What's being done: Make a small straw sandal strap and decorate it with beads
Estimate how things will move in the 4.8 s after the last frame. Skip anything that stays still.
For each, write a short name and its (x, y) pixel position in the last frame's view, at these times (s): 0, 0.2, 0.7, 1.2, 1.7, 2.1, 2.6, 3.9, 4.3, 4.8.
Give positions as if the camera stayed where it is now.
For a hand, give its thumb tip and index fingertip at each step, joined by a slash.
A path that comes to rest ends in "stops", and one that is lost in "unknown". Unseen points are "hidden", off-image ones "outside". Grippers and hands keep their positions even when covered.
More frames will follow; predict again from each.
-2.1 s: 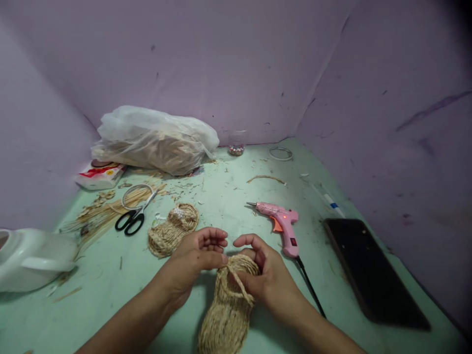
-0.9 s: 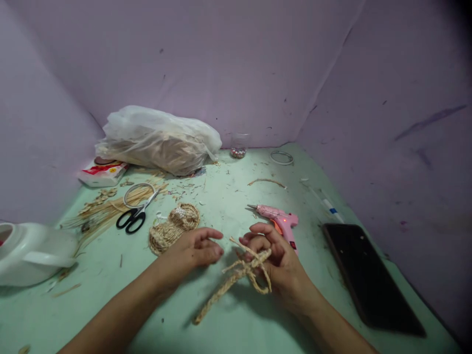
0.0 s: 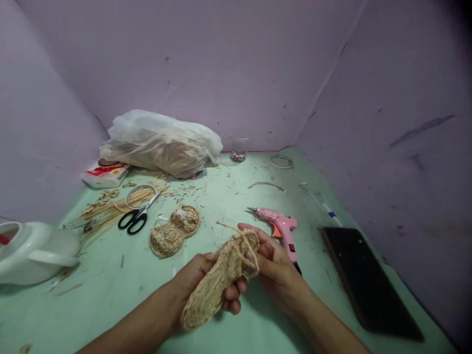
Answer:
woven straw sandal: (220, 279) (236, 268) (235, 247) (229, 260) (228, 265) (231, 266) (226, 262) (211, 242) (214, 241) (229, 245)
pink hot glue gun: (282, 223) (282, 223) (282, 223) (282, 223) (282, 223) (282, 223) (282, 223) (297, 211) (286, 233) (287, 218)
left hand: (233, 259)/(246, 273) (226, 244)/(227, 241) (224, 270)/(242, 252) (235, 257)/(234, 261) (230, 262)/(232, 246) (223, 259)/(234, 252) (221, 250)/(225, 246) (203, 231)/(204, 225) (205, 235)/(209, 230) (214, 257)/(226, 252)
right hand: (250, 252)/(244, 228) (257, 240)/(257, 228) (265, 233)/(253, 227) (265, 242)/(271, 217) (248, 252)/(247, 226) (247, 256)/(247, 228) (255, 243)/(256, 227) (289, 227)/(280, 221) (284, 253)/(275, 253) (261, 237)/(263, 229)

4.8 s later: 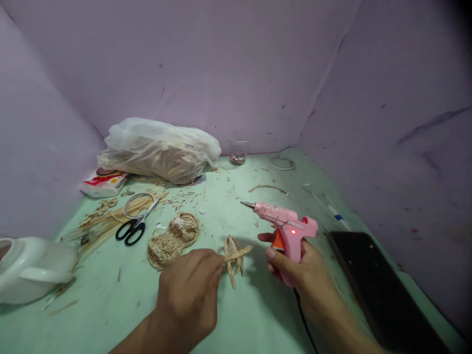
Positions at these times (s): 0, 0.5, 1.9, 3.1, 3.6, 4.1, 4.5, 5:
woven straw sandal: (229, 257) (224, 259) (231, 279) (226, 279) (233, 285) (233, 289) (233, 289) (235, 284)
pink hot glue gun: (290, 226) (296, 223) (267, 213) (291, 227) stops
left hand: (214, 271)/(227, 265) (233, 290)/(240, 277) unknown
right hand: (264, 247)/(266, 237) (271, 240)/(277, 236) (251, 230)/(259, 228) (240, 268)/(245, 281) (246, 267)/(241, 264) (246, 269)/(244, 259) (245, 264)/(236, 259) (244, 260)/(235, 254)

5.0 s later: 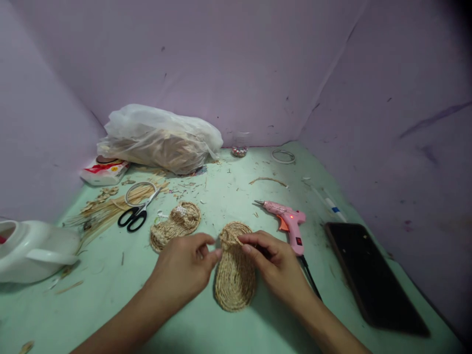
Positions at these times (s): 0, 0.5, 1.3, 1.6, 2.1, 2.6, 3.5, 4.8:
woven straw sandal: (235, 267) (237, 270) (231, 263) (228, 262) (226, 260) (239, 274) (227, 258) (226, 258)
left hand: (223, 254)/(218, 259) (237, 240)/(239, 238) (234, 236)/(230, 233) (225, 235)/(221, 231) (241, 282)/(222, 272) (235, 265)/(226, 281) (227, 250)/(231, 254) (221, 260)/(224, 268)
right hand: (245, 245)/(236, 240) (243, 245)/(236, 237) (252, 244)/(245, 233) (248, 246)/(242, 231) (251, 250)/(240, 232) (267, 231)/(260, 219) (263, 237)/(255, 216) (263, 239)/(264, 229)

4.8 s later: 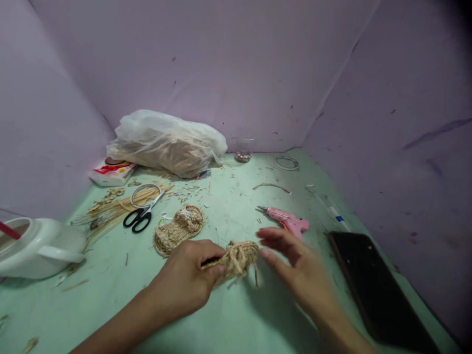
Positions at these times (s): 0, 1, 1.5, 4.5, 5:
woven straw sandal: (229, 263) (220, 241) (219, 239) (220, 241) (215, 240)
pink hot glue gun: (292, 223) (318, 230) (301, 246) (295, 256) (297, 262)
left hand: (223, 264)/(226, 273) (212, 249)/(214, 259) (211, 247)/(217, 252) (210, 251)/(218, 253) (209, 250)/(210, 261)
right hand: (266, 245)/(266, 235) (303, 251)/(291, 243) (293, 268)/(284, 262) (286, 278)/(271, 247) (287, 280)/(266, 253)

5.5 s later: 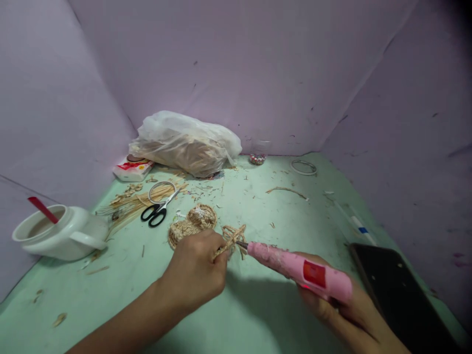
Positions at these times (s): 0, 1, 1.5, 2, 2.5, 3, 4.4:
woven straw sandal: (227, 244) (226, 245) (227, 246) (227, 247) (227, 245) (232, 244) (233, 269)
pink hot glue gun: (306, 270) (294, 270) (296, 270) (298, 268) (298, 267) (303, 264) (311, 256)
right hand: (303, 286)/(280, 258) (299, 298)/(285, 267) (298, 296)/(282, 262) (301, 294)/(286, 264) (300, 291)/(283, 260) (302, 281)/(281, 252) (305, 278)/(310, 291)

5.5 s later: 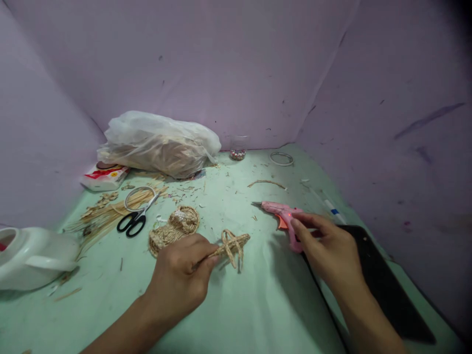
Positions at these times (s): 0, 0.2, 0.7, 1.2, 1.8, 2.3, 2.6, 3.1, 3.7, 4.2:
woven straw sandal: (225, 248) (227, 249) (228, 247) (224, 253) (235, 291) (236, 280) (238, 277) (234, 278) stops
left hand: (216, 255)/(223, 257) (218, 256)/(227, 257) (218, 262)/(229, 258) (213, 246)/(220, 229) (213, 261)/(204, 236) (213, 251)/(220, 246) (215, 256)/(222, 247) (219, 252)/(230, 252) (219, 260)/(231, 254) (218, 258)/(229, 255)
right hand: (291, 221)/(290, 218) (261, 242)/(256, 229) (249, 260)/(249, 230) (250, 257)/(242, 229) (247, 292)/(257, 288) (246, 264)/(245, 261) (249, 262)/(237, 246) (244, 263)/(233, 251) (243, 261)/(233, 255) (243, 262)/(234, 259)

